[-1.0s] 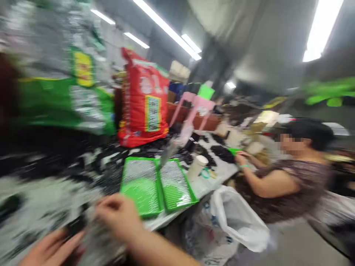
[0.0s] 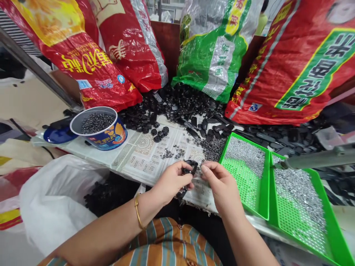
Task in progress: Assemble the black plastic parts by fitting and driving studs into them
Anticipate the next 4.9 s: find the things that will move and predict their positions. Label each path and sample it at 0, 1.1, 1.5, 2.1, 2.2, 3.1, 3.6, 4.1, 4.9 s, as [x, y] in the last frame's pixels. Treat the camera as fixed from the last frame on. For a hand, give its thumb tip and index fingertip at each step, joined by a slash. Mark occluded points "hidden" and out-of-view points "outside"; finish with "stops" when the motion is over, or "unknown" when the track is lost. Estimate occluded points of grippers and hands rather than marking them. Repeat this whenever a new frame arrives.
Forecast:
black plastic chassis assembly: [187, 177] [184, 176] [184, 175] [187, 177] [186, 177] [187, 181] [189, 187] [198, 188] [195, 185]
small black plastic insert: hidden hidden hidden hidden hidden [184, 162] [184, 162] [187, 163] [185, 176]
left hand: [193, 176]/[192, 171] [188, 172]/[187, 171] [188, 172]/[186, 168] [184, 169]/[184, 164] [183, 171]/[184, 165] [186, 176]/[185, 170] [184, 173]/[184, 169] [185, 166]/[187, 162] [187, 172]/[185, 164]
right hand: [201, 167]/[201, 170] [191, 169]/[193, 175] [192, 168]/[192, 172] [187, 173]/[183, 173] [187, 174]/[183, 174] [182, 179]/[186, 179] [186, 179]/[186, 181] [195, 176]/[192, 176] [193, 172]/[190, 173]

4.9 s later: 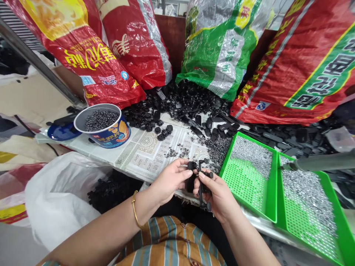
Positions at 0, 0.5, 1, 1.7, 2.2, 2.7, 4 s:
black plastic chassis assembly: [201, 186] [200, 185] [198, 183] [196, 179] [193, 176] [193, 177] [184, 167]
left hand: [193, 172]/[191, 164] [194, 177]/[193, 166] [193, 176]/[192, 166] [193, 168]/[193, 164] [192, 167]/[192, 162] [193, 167]/[195, 164] [184, 164]/[178, 153]
right hand: [199, 173]/[196, 173] [198, 174]/[195, 175] [195, 173]/[195, 176] [194, 171]/[199, 169] [193, 170]/[199, 171] [195, 171]/[199, 170] [205, 140]/[202, 134]

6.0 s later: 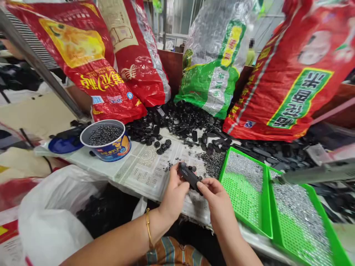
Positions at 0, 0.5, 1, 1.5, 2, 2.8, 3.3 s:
black plastic chassis assembly: [189, 179] [188, 175] [190, 177] [191, 178] [193, 198] [197, 191] [195, 192]
flat black plastic cover plate: [189, 175] [188, 174] [190, 176] [192, 178] [196, 202] [197, 195] [195, 195]
left hand: [192, 180]/[185, 164] [187, 172]/[184, 168] [188, 175]/[186, 169] [186, 172]/[183, 169] [195, 188]/[198, 188] [191, 192]/[192, 191] [190, 195]/[188, 195]
right hand: [200, 183]/[203, 184] [198, 179]/[196, 179] [202, 179]/[200, 177] [198, 187]/[199, 180] [204, 196]/[202, 188] [209, 196]/[208, 192] [207, 197]/[206, 193]

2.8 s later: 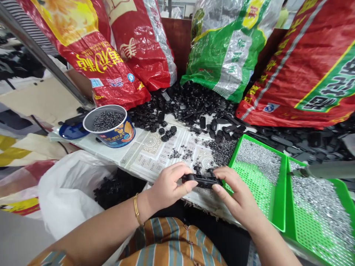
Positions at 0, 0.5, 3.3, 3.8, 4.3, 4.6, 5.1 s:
black plastic chassis assembly: [202, 180] [199, 181] hidden [219, 181] stops
flat black plastic cover plate: [202, 184] [199, 184] hidden [219, 181] stops
gray electric screwdriver: [332, 171] [332, 171] outside outside outside outside outside
right hand: [215, 186]/[214, 182] [212, 187]/[212, 183] outside outside/[351, 191] outside/[336, 188] outside outside/[304, 175]

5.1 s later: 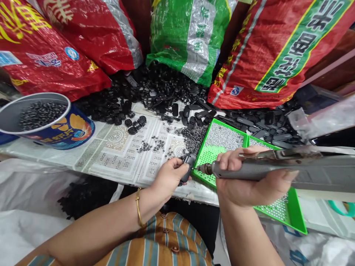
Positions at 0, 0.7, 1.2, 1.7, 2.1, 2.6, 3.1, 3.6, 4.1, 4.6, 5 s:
black plastic chassis assembly: [186, 168] [186, 164] [186, 166] [179, 176] [180, 181] [181, 184] [183, 183] [182, 184] [181, 173] [198, 167] [200, 164]
flat black plastic cover plate: [186, 168] [186, 164] [186, 166] [180, 175] [180, 180] [182, 184] [183, 183] [182, 184] [181, 174] [199, 168] [201, 165]
gray electric screwdriver: [291, 168] [267, 167] [307, 199] [292, 179] [288, 179] [295, 183] [278, 175] [267, 177] [281, 191] [258, 153] [282, 159]
left hand: [190, 164]/[185, 168] [189, 166]/[185, 169] [190, 164]/[186, 168] [185, 169]/[183, 164] [185, 171]/[183, 171] [188, 175]/[184, 172] [188, 174]/[185, 171] [188, 175]/[184, 171] [188, 171]/[185, 167] [195, 172]/[189, 158] [188, 175]/[188, 177]
right hand: [294, 168]/[250, 153] [243, 171]/[219, 164] outside/[275, 175] [272, 178]/[247, 165] [264, 177]/[243, 165] [314, 190]/[256, 165] [273, 175]/[236, 159] [250, 180]/[222, 171] [266, 177]/[247, 162] [212, 154]/[217, 154] [231, 155]/[236, 152]

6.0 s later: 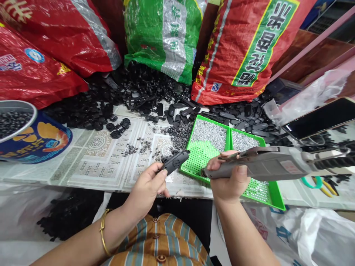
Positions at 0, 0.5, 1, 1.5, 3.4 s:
black plastic chassis assembly: [174, 163] [172, 167] [167, 170] [166, 170] [172, 172]
flat black plastic cover plate: [174, 163] [172, 167] [167, 170] [166, 170] [172, 173]
gray electric screwdriver: [262, 165] [253, 171] [229, 165] [222, 173] hidden
left hand: [167, 171]/[167, 172] [169, 172]/[166, 177] [167, 173]/[165, 179] [168, 172]/[166, 177] [154, 189]/[162, 181]
right hand: [242, 166]/[226, 157] [310, 180]/[235, 158] [256, 169]/[208, 152] [236, 185]/[197, 169] [180, 158]/[178, 148]

